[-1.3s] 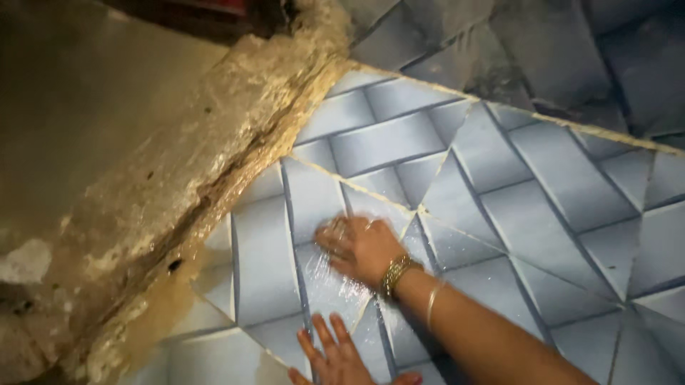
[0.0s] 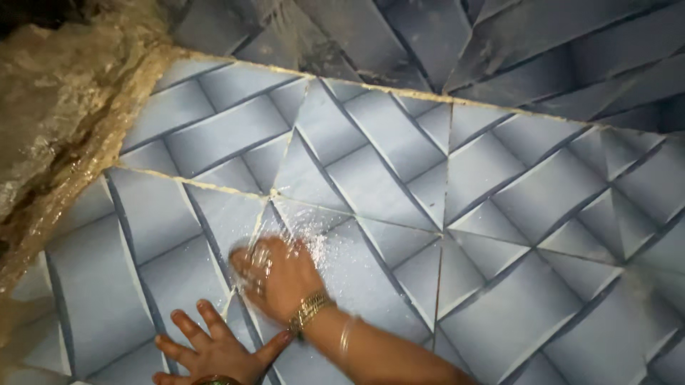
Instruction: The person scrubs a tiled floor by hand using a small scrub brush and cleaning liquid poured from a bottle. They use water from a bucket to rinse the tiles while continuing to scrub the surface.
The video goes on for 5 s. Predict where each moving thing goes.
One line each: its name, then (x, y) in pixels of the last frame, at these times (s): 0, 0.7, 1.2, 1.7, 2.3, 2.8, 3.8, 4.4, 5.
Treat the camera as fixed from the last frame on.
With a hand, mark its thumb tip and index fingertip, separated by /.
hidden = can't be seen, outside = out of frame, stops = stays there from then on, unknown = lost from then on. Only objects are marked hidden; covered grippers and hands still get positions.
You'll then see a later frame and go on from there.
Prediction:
small oval scrub brush: (255, 263) (353, 235) (339, 226) (286, 255) (318, 314) (400, 366) (421, 364) (422, 325) (341, 384)
left hand: (287, 338)/(201, 303) (285, 363)/(283, 331) (333, 384)/(247, 339) (297, 382)/(261, 356) outside/(288, 336) outside/(365, 374) outside outside outside
right hand: (247, 300)/(236, 264) (337, 262)/(337, 226) (321, 254)/(323, 221) (283, 286)/(273, 248) (320, 351)/(302, 309) outside/(379, 352) outside/(400, 353) (403, 363)/(396, 315) outside/(317, 383)

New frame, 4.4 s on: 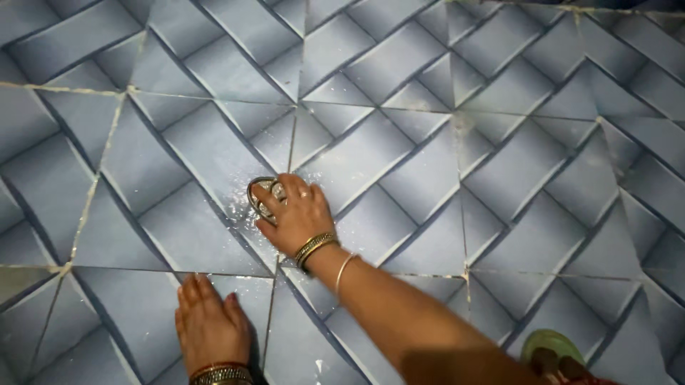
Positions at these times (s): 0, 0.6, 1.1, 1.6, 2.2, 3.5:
small oval scrub brush: (270, 200) (198, 256) (161, 309) (147, 319) (196, 313) (189, 342)
left hand: (231, 295)/(198, 274) (179, 333)/(141, 323) (155, 321)/(142, 294) (144, 319)/(125, 304) (210, 324)/(183, 282) (204, 344)/(174, 319)
right hand: (254, 232)/(245, 195) (191, 296)/(174, 259) (174, 349)/(158, 321) (174, 351)/(158, 332) (186, 286)/(164, 267) (182, 290)/(160, 264)

